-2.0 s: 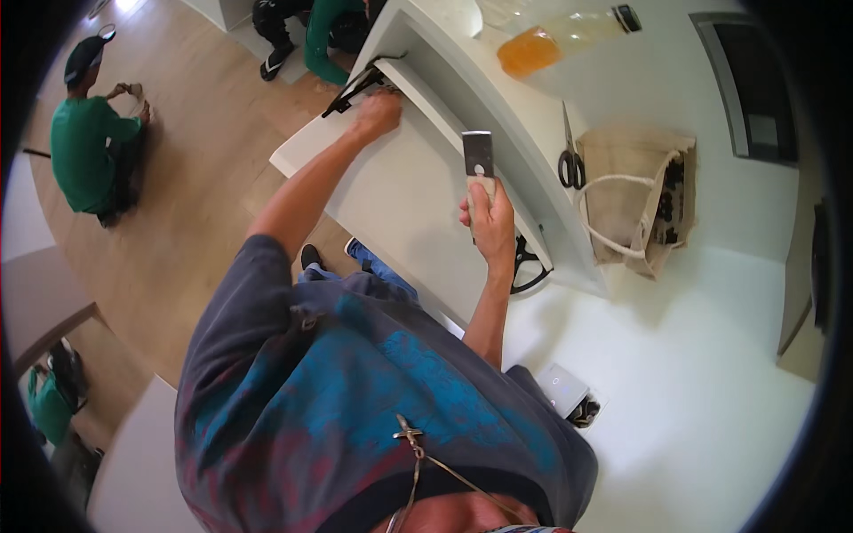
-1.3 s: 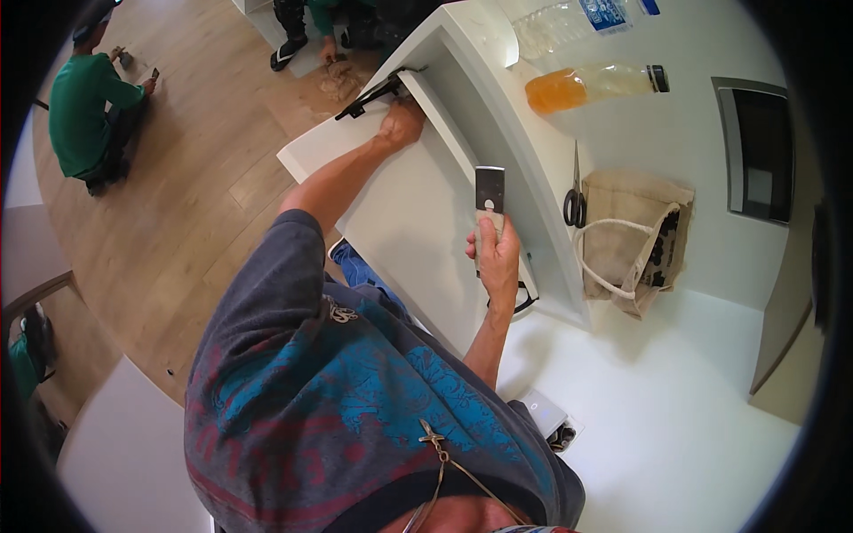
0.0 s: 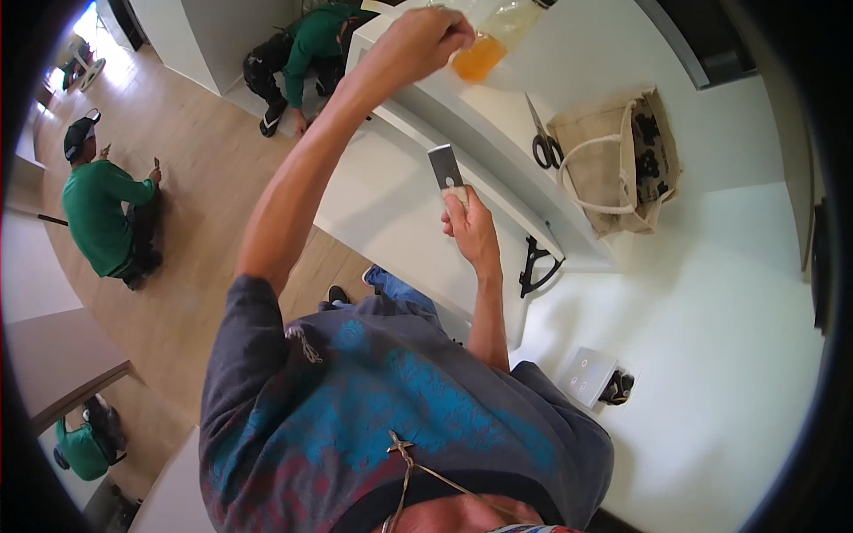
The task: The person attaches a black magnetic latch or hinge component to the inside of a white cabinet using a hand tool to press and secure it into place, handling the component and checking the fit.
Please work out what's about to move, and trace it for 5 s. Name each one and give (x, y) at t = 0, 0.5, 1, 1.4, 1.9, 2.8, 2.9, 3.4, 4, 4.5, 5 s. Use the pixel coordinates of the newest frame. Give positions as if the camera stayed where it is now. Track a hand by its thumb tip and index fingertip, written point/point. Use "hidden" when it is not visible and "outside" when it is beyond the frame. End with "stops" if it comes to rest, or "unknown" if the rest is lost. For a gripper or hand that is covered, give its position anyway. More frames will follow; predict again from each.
metal scraper blade with taped handle: (452, 187) (450, 194) (442, 173) (449, 178) (435, 149) (407, 97) (408, 97) (405, 96) (400, 92) stops
left hand: (459, 42)/(460, 39) (370, 62)/(371, 53) (379, 79)/(384, 77) (394, 85)/(391, 82) (380, 81)/(390, 75) (380, 77)/(390, 72) (380, 77)/(390, 71) (380, 75)/(390, 67) (375, 71)/(386, 63) stops
right hand: (450, 194)/(446, 200) (449, 203)/(445, 206) (441, 181)/(440, 185) (449, 183)/(447, 190) (432, 155)/(432, 163) (403, 104)/(404, 104) (404, 104)/(405, 103) (403, 104)/(406, 103) (397, 99)/(401, 104) stops

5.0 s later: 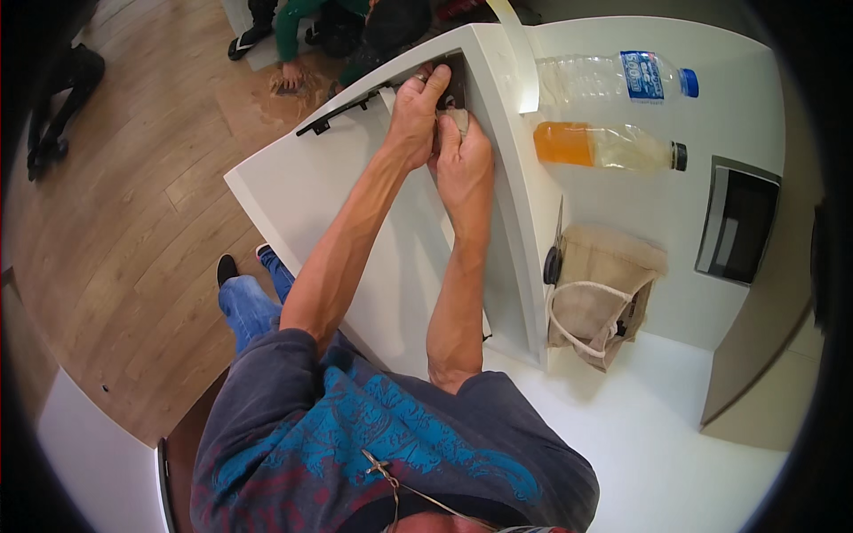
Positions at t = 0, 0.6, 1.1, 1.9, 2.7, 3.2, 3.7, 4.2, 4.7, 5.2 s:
metal scraper blade with taped handle: (453, 111) (457, 113) (449, 125) (457, 241) (454, 262) (449, 285) (453, 284) (449, 307) stops
left hand: (442, 67)/(456, 66) (442, 70)/(454, 69) (435, 71)/(449, 62) (429, 58)/(430, 62) (547, 182)/(565, 170) (426, 42)/(429, 40) (458, 118)/(464, 110) (486, 182)/(484, 179) (480, 157)/(479, 156) (468, 121)/(469, 122)
right hand: (446, 118)/(442, 123) (457, 137)/(444, 144) (453, 154)/(443, 160) (456, 263)/(444, 255) (455, 288)/(443, 282) (447, 310)/(435, 302) (448, 307)/(438, 298) (443, 329)/(434, 320) stops

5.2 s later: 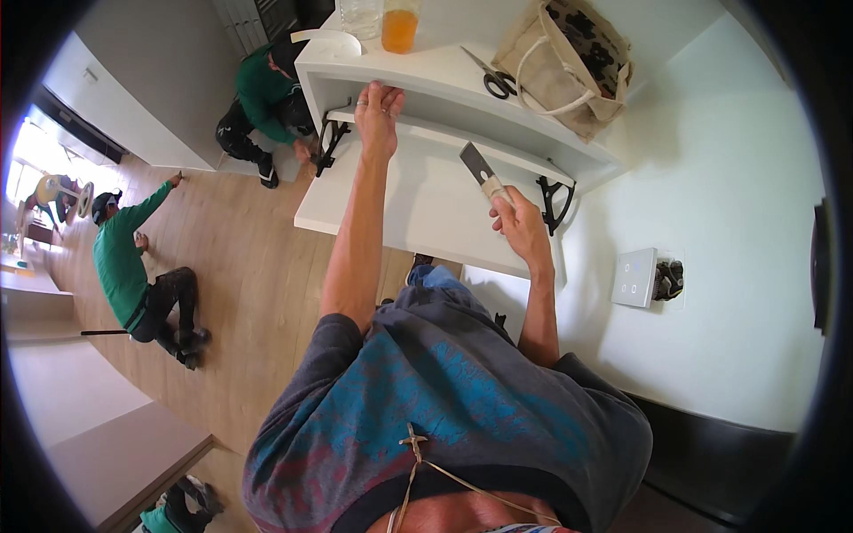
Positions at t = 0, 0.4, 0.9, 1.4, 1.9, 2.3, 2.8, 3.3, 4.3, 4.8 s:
metal scraper blade with taped handle: (488, 181) (478, 179) (473, 180) (467, 163) (437, 130) (429, 117) (423, 111) stops
left hand: (374, 83)/(381, 82) (370, 85)/(378, 83) (367, 85)/(375, 83) (348, 84)/(355, 82) (376, 88)/(385, 87) (368, 101)/(386, 91) (396, 98)/(404, 93) (393, 97)/(401, 91) (397, 97)/(406, 90) (393, 93)/(400, 87)
right hand: (497, 197)/(494, 201) (487, 196)/(483, 198) (484, 194)/(481, 198) (478, 176)/(476, 180) (452, 140)/(449, 144) (441, 129)/(438, 132) (438, 122)/(434, 126) (438, 119)/(435, 125) stops

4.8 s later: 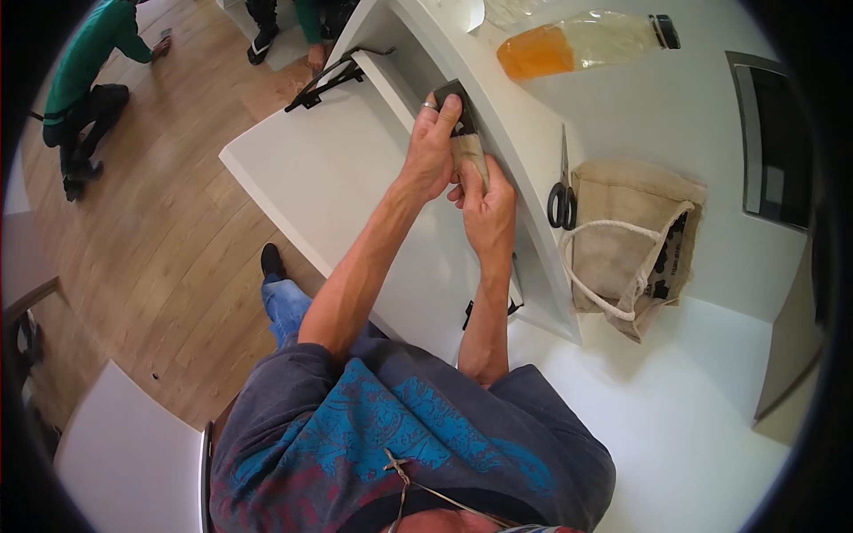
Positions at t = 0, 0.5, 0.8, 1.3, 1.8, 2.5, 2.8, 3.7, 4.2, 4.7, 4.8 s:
metal scraper blade with taped handle: (464, 136) (463, 134) (465, 142) (460, 127) (404, 152) (375, 162) (365, 159) (420, 186) (500, 236) (477, 213) (481, 214)
left hand: (450, 96)/(463, 93) (447, 92)/(462, 93) (451, 101)/(468, 104) (445, 86)/(459, 82) (380, 95)/(386, 109) (297, 151)/(298, 155) (314, 159)/(309, 158) (412, 74)/(419, 74) (436, 72)/(451, 78) (425, 69)/(447, 75) (426, 72)/(447, 75)
right hand: (468, 161)/(457, 163) (469, 160)/(458, 163) (471, 167)/(459, 170) (464, 153)/(455, 148) (416, 176)/(406, 181) (360, 166)/(355, 152) (348, 170)/(347, 158) (399, 190)/(385, 169) (476, 235)/(494, 210) (461, 220)/(473, 200) (462, 222)/(475, 201)

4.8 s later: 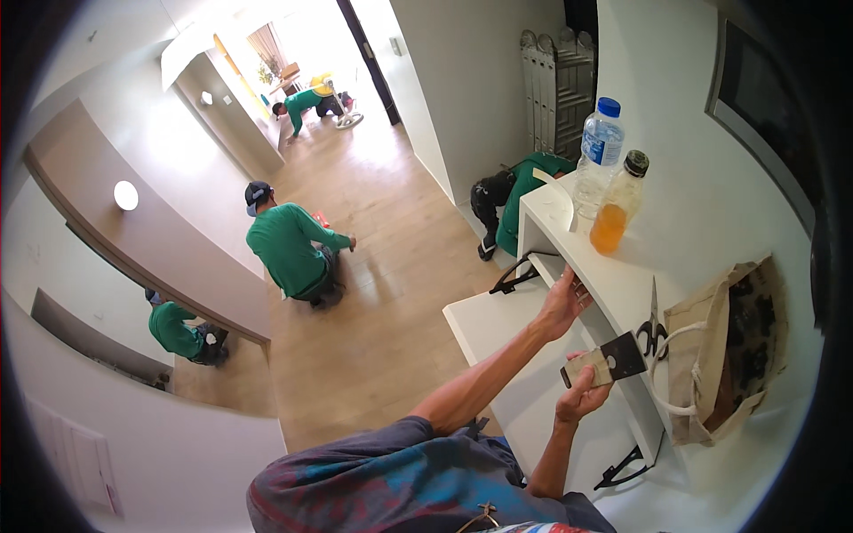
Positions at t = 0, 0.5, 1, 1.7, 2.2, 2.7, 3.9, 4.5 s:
metal scraper blade with taped handle: (604, 364) (600, 346) (581, 347) (567, 328) (515, 310) (533, 325) (532, 332) (557, 331)
left hand: (570, 264)/(589, 265) (570, 261)/(589, 263) (568, 254)/(582, 254) (556, 250)/(575, 253) (511, 306)/(518, 303) (528, 314)/(534, 316) (526, 321)/(536, 322) (547, 320)/(559, 320)
right hand: (588, 369)/(600, 354) (580, 354)/(585, 338) (565, 357)/(575, 338) (555, 340)/(560, 323) (519, 335)/(526, 324) (720, 423)/(760, 366) (696, 324)/(707, 291) unknown

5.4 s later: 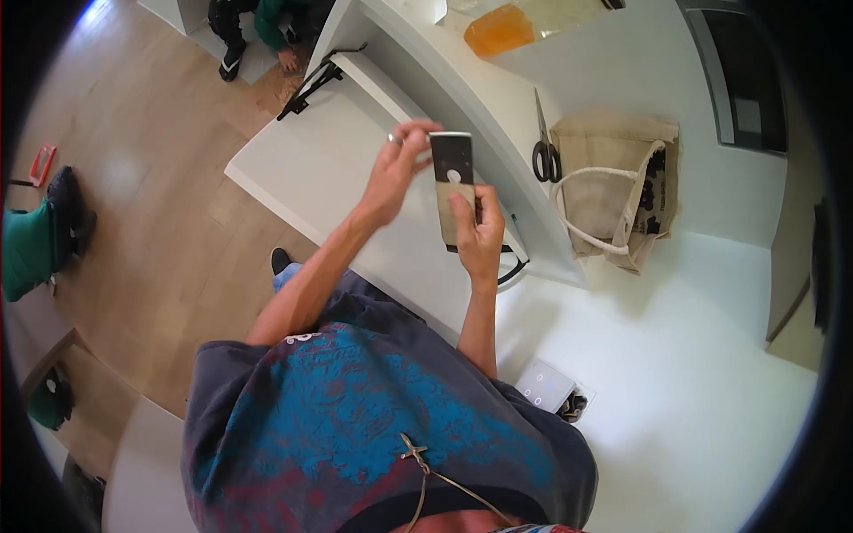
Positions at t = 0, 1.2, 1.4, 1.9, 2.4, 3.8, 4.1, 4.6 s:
metal scraper blade with taped handle: (454, 189) (446, 128) (448, 123) (451, 124) (450, 118) (449, 118) (451, 118) (445, 110)
left hand: (416, 131)/(429, 126) (425, 86)/(441, 89) (429, 81)/(441, 87) (431, 83)/(445, 88) (430, 76)/(444, 82) (432, 76)/(445, 86) (432, 78)/(444, 88) (428, 71)/(442, 79)
right hand: (453, 197)/(458, 195) (447, 136)/(445, 122) (449, 131)/(449, 114) (453, 132)/(454, 116) (451, 125)/(451, 113) (450, 127)/(451, 112) (452, 127)/(451, 112) (447, 120)/(448, 106)

